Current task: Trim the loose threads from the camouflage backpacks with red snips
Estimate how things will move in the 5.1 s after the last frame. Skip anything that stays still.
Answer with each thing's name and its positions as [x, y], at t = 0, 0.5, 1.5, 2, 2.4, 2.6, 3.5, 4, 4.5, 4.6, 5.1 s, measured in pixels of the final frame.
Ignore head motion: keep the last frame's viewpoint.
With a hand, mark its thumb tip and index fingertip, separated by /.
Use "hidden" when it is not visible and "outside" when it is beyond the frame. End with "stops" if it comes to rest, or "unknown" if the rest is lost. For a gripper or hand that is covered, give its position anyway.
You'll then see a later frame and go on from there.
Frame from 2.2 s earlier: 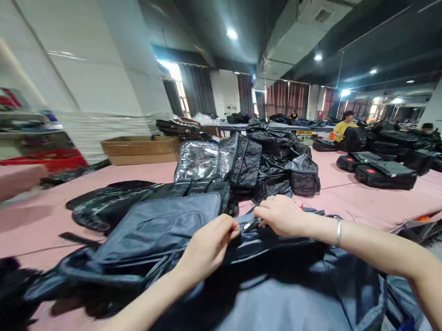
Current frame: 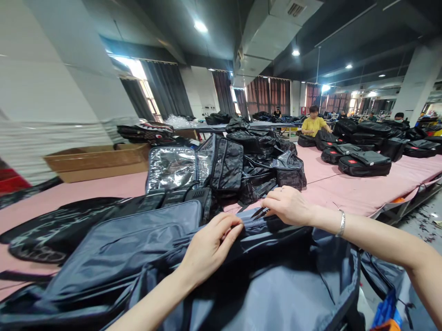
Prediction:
red thread snips: [262, 212] [285, 203] [269, 210] [279, 216] [283, 211] [297, 223] [276, 247] [287, 243] [290, 244] [289, 244] [281, 250]
camouflage backpack with gray lining: [259, 276] [261, 274] [259, 273] [262, 273] [260, 272] [257, 273] [245, 278] [248, 275] [252, 272] [253, 272] [252, 278]
left hand: [240, 229]/[243, 228] [247, 220]/[245, 228] [242, 224]/[251, 223] [262, 226]/[264, 229] [254, 229]/[258, 234] [251, 232]/[256, 221] [247, 255]/[259, 251] [249, 253]/[261, 248] [268, 236]/[267, 240] [270, 240]/[268, 243] [255, 234]/[251, 240]
right hand: [263, 213]/[266, 209] [271, 214]/[271, 216] [270, 210]/[273, 206] [283, 210]/[284, 211] [287, 210]/[287, 208] [298, 229]/[297, 223] [276, 253]/[279, 250] [285, 246]/[286, 243] [289, 246]/[291, 245] [290, 248]/[291, 251] [273, 253]/[277, 248]

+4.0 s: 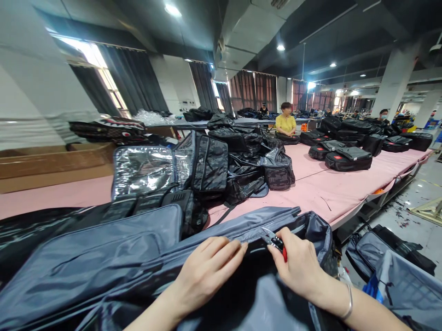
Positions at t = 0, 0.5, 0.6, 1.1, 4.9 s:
red thread snips: [276, 243] [279, 243] [278, 243] [270, 250] [397, 318]
camouflage backpack with gray lining: [235, 280] [239, 277] [241, 276] [239, 283] [254, 282]
left hand: [235, 258]/[248, 250] [256, 237]/[255, 242] [257, 241]/[255, 245] [241, 237]/[237, 244] [300, 294]/[305, 306]
right hand: [274, 246]/[275, 243] [278, 245]/[279, 244] [279, 247]/[280, 250] [261, 255]/[266, 249] [378, 320]/[372, 325]

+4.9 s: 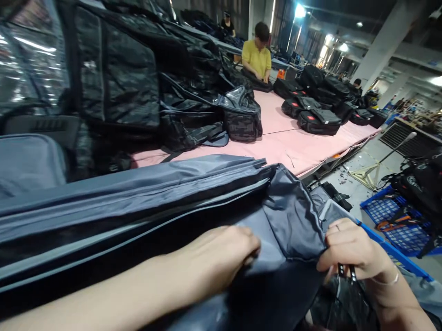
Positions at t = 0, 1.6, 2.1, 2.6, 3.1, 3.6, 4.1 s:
red thread snips: [347, 269] hidden hidden [253, 205] [253, 210] [250, 217] [235, 216]
camouflage backpack with gray lining: [186, 248] [70, 305] [192, 193] [193, 196] [197, 190] [191, 197] [187, 196]

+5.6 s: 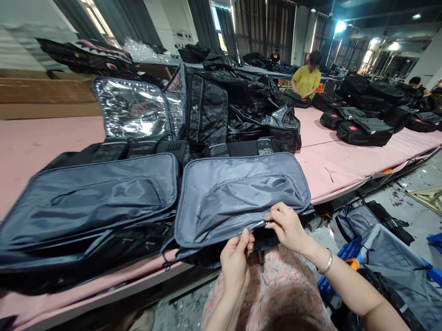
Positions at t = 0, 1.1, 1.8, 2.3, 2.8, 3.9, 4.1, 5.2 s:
red thread snips: [262, 223] [280, 220] [277, 220] [278, 217] [283, 239] stops
left hand: [249, 231]/[249, 237] [266, 225]/[257, 225] [264, 225]/[255, 225] [263, 226]/[256, 226] [256, 229]/[257, 233] stops
right hand: [268, 222]/[266, 223] [287, 221]/[284, 218] [281, 219]/[279, 218] [283, 216]/[280, 215] [279, 243]/[281, 236] [276, 238]/[279, 234] stops

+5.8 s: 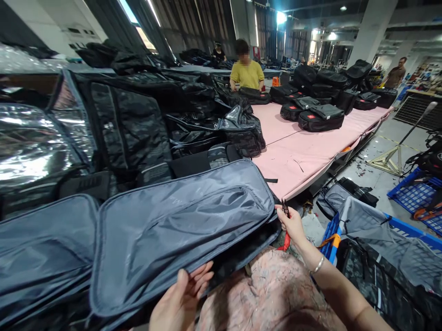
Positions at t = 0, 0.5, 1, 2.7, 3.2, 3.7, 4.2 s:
red thread snips: [286, 212] [280, 210] [282, 213] [296, 228] [199, 319] [217, 307] [206, 306]
camouflage backpack with gray lining: [190, 237] [192, 236] [201, 231] [215, 268] [192, 272] [185, 278] [187, 271]
left hand: [188, 268]/[200, 270] [112, 321]/[114, 321] outside/[101, 319] [148, 325]/[150, 330] outside unknown
right hand: [278, 210]/[274, 207] [272, 210]/[272, 213] [270, 219]/[275, 213] [288, 226]/[290, 221] [201, 311]/[172, 324] [210, 317]/[200, 307] [199, 321]/[202, 311]

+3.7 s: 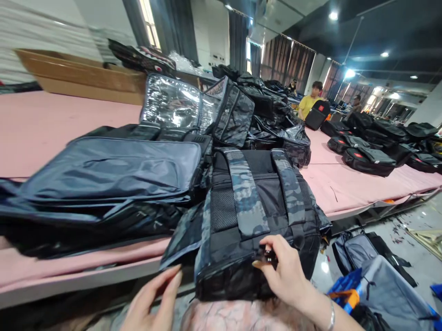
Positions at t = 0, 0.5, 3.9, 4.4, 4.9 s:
red thread snips: [269, 257] [260, 251] hidden [308, 257] [321, 260]
camouflage backpack with gray lining: [256, 221] [256, 218] hidden [243, 212] [254, 219]

